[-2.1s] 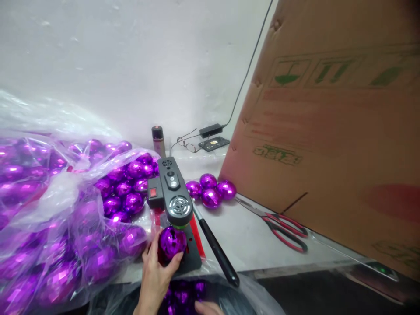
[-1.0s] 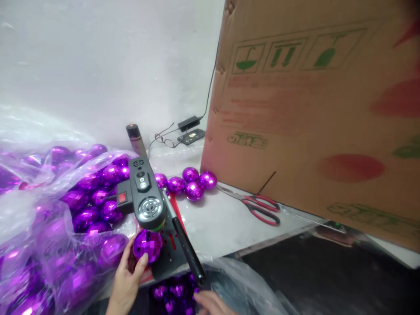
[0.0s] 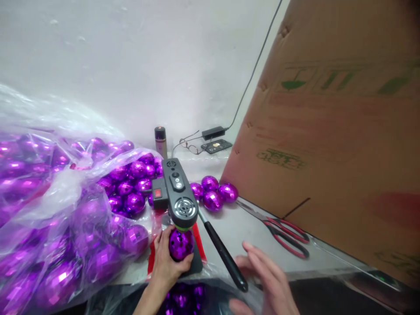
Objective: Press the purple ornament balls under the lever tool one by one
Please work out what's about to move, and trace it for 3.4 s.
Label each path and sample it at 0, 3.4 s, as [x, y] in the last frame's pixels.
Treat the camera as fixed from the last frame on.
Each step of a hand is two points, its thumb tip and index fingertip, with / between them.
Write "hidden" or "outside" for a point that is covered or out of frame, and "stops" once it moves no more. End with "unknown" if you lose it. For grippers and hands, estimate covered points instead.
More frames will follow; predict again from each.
black-handled press lever: [225, 255] [213, 241]
left hand: [186, 252]/[174, 228] [163, 197]/[157, 186]
right hand: [228, 293]/[239, 255] [221, 241]/[212, 276]

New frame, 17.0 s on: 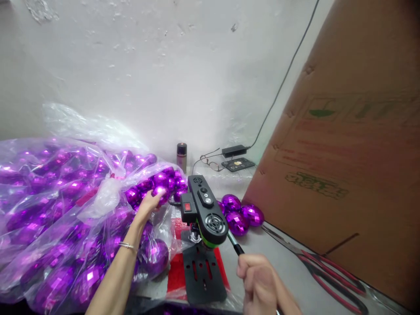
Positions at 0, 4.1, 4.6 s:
black-handled press lever: [247, 263] hidden [259, 267]
left hand: [166, 188]/[161, 188] [204, 274]/[195, 247] [204, 286]/[193, 255]

